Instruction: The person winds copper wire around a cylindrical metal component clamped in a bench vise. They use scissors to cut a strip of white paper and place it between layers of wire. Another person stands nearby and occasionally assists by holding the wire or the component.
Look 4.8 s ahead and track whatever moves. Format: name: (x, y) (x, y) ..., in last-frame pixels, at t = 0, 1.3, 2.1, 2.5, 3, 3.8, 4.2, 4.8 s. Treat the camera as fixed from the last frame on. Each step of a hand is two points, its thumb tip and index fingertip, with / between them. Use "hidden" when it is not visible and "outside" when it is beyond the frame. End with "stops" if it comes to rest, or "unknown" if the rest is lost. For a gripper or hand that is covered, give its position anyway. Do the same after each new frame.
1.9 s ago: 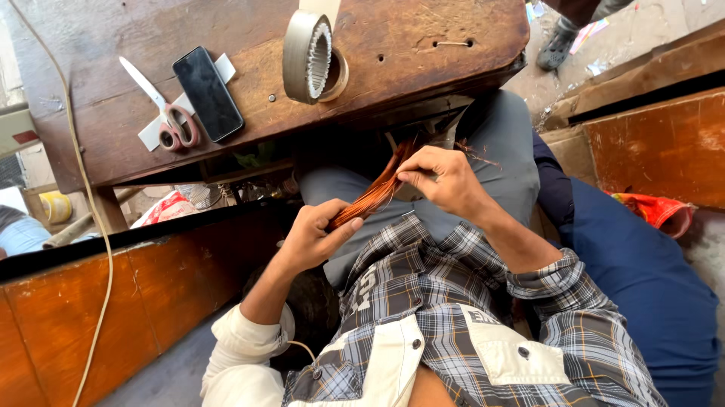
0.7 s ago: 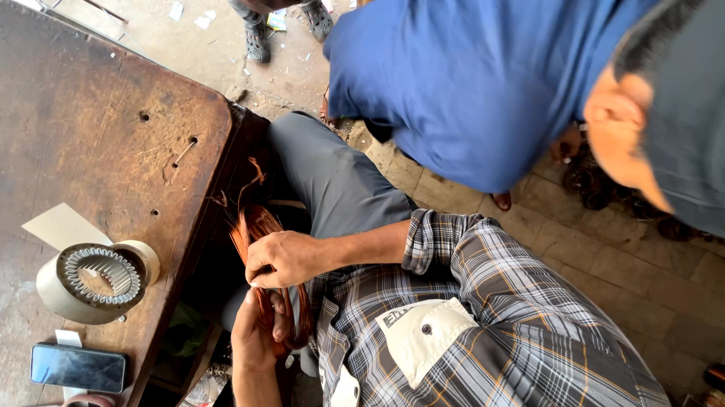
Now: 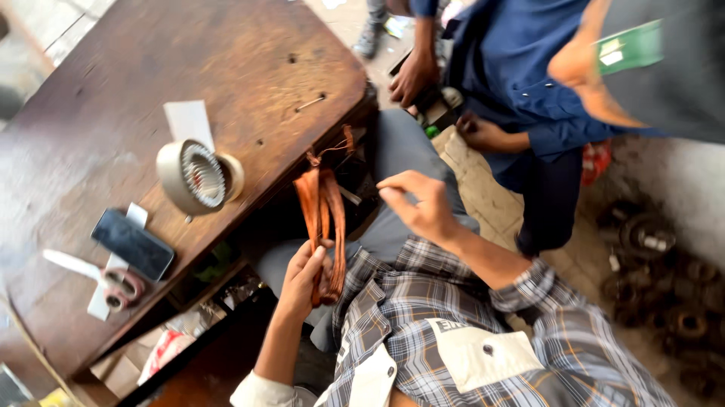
coil of copper wire: (322, 232) (347, 212) (337, 202) (336, 199) (340, 202) (335, 215) (304, 231) (278, 266)
metal bench vise: hidden (259, 114) (259, 114) (259, 114) (259, 114) (259, 114) (259, 114) (216, 41)
left hand: (318, 249)/(329, 245) (338, 244)/(355, 241) (352, 235)/(368, 232) (357, 230)/(373, 226) (357, 234)/(372, 230) (350, 245)/(364, 242) (318, 268)/(331, 272) (289, 292)/(308, 287)
right hand: (388, 191)/(385, 186) outside (487, 341)/(461, 324) (666, 207)/(622, 267) (660, 174)/(675, 254) (490, 270)/(479, 258) (279, 115)/(287, 111) (186, 53)/outside

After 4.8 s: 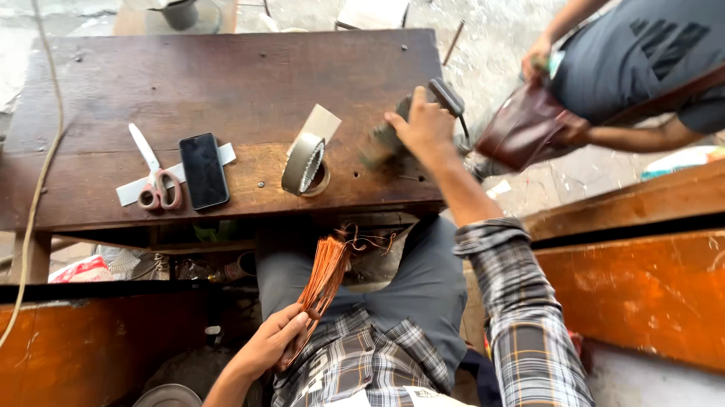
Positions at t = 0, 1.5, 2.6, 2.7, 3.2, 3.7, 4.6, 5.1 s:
coil of copper wire: (321, 288) (323, 295) (99, 172) (129, 145) (220, 133) (229, 138) stops
cylindrical metal stator: (302, 164) (302, 164) (302, 164) (302, 164) (302, 164) (302, 164) (310, 177) (312, 184)
metal bench vise: (408, 127) (458, 163) (394, 184) (391, 188) (399, 188) (405, 187) (409, 178) (415, 179)
left hand: (302, 315)/(314, 323) (299, 311)/(312, 317) (146, 223)/(159, 210) (178, 153)/(173, 142) (263, 152)/(247, 147) (281, 180)/(291, 195) (289, 198)/(297, 184) (319, 197)/(301, 185)
right hand: (388, 117)/(420, 93) (476, 192)/(474, 188) (395, 217)/(444, 195) (395, 219)/(443, 198) (396, 221)/(448, 198) (395, 226)/(452, 210) (395, 232)/(389, 239) (379, 240)/(377, 242)

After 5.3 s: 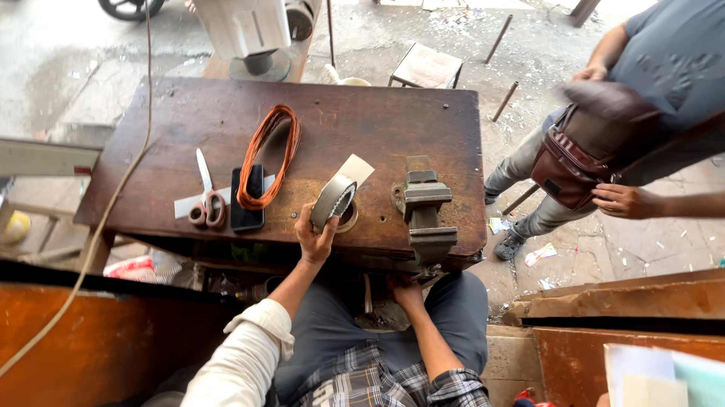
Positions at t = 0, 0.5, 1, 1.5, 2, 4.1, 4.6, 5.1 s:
cylindrical metal stator: (333, 202) (342, 202) (335, 203) (331, 202) (350, 199) (328, 187) (356, 189) (354, 194)
left hand: (336, 217)/(324, 208) (342, 217)/(330, 207) (338, 214)/(326, 207) (331, 218)/(320, 212) (372, 275)/(358, 236) (312, 204)/(316, 194) (338, 202)/(341, 197) (337, 203)/(343, 196)
right hand: (386, 273)/(387, 275) (382, 277)/(383, 275) (378, 276)/(383, 269) (374, 279)/(378, 275) (371, 281)/(375, 279) (379, 278)/(380, 275) (391, 276)/(393, 273) (391, 274)/(394, 270)

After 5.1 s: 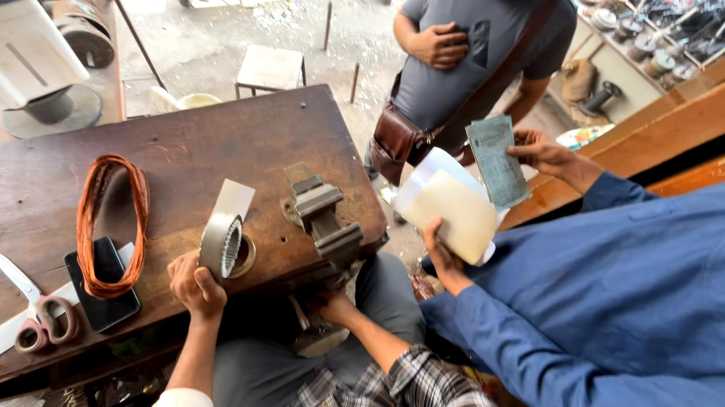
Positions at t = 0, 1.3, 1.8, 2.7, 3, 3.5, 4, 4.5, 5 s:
cylindrical metal stator: (221, 245) (220, 238) (224, 240) (216, 237) (222, 236) (226, 231) (223, 238) (215, 232) (231, 228)
left hand: (201, 266)/(211, 248) (198, 261)/(212, 246) (204, 261)/(209, 244) (195, 263)/(206, 244) (202, 255)/(212, 238) (207, 253)/(216, 238) (206, 261)/(217, 244) (193, 253)/(205, 236) (208, 251)/(218, 237)

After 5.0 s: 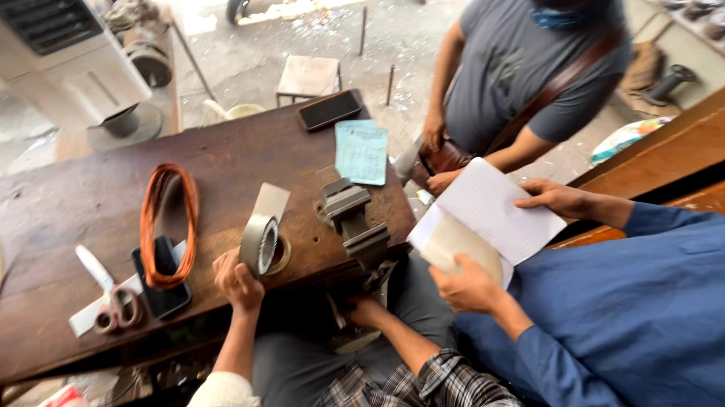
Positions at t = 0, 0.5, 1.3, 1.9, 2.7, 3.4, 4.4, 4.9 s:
cylindrical metal stator: (259, 244) (261, 250) (260, 250) (247, 253) (243, 250) (246, 251) (257, 254) (251, 260)
metal bench vise: (352, 219) (352, 219) (352, 219) (352, 219) (352, 219) (352, 219) (346, 231) (327, 247)
left hand: (239, 266)/(249, 254) (244, 271)/(254, 257) (242, 272)/(252, 259) (230, 273)/(239, 259) (226, 272)/(237, 261) (229, 270)/(238, 257) (241, 256)/(249, 248) (217, 261)/(240, 268)
right hand: (334, 314)/(335, 309) (342, 321)/(341, 315) (347, 309)/(348, 308) (359, 302)/(361, 294) (451, 225)/(444, 230) (406, 249)/(428, 226) (349, 266)/(390, 243) (331, 290)/(368, 258)

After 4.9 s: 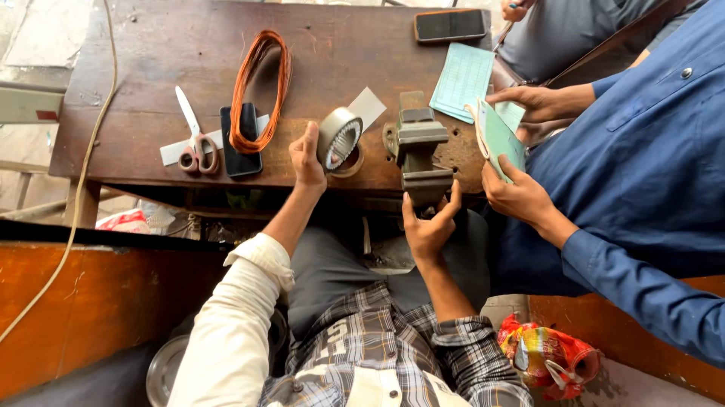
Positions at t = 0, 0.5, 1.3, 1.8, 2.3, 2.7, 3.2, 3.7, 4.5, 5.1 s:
cylindrical metal stator: (340, 139) (364, 112) (433, 129) (435, 131) (435, 135) (447, 133) (447, 139) (441, 144) (439, 132) (427, 139)
metal bench vise: (420, 154) (428, 146) (430, 171) (424, 175) (419, 179) (424, 177) (426, 178) (427, 180) (431, 168) (421, 178)
left hand: (310, 127)/(327, 143) (324, 92)/(356, 101) (433, 96)/(438, 119) (436, 102)/(441, 120) (441, 109)/(446, 127) (444, 97)/(456, 120) (466, 112)/(457, 135) (465, 115)/(457, 137) (458, 108)/(450, 132) (395, 97)/(409, 119)
right hand: (406, 196)/(458, 180) (411, 208)/(431, 202) (430, 225)/(453, 200) (418, 225)/(445, 192) (433, 232)/(446, 203) (403, 234)/(411, 211) (381, 240)/(394, 203) (410, 230)/(419, 212) (427, 187)/(461, 176) (443, 137)/(459, 122)

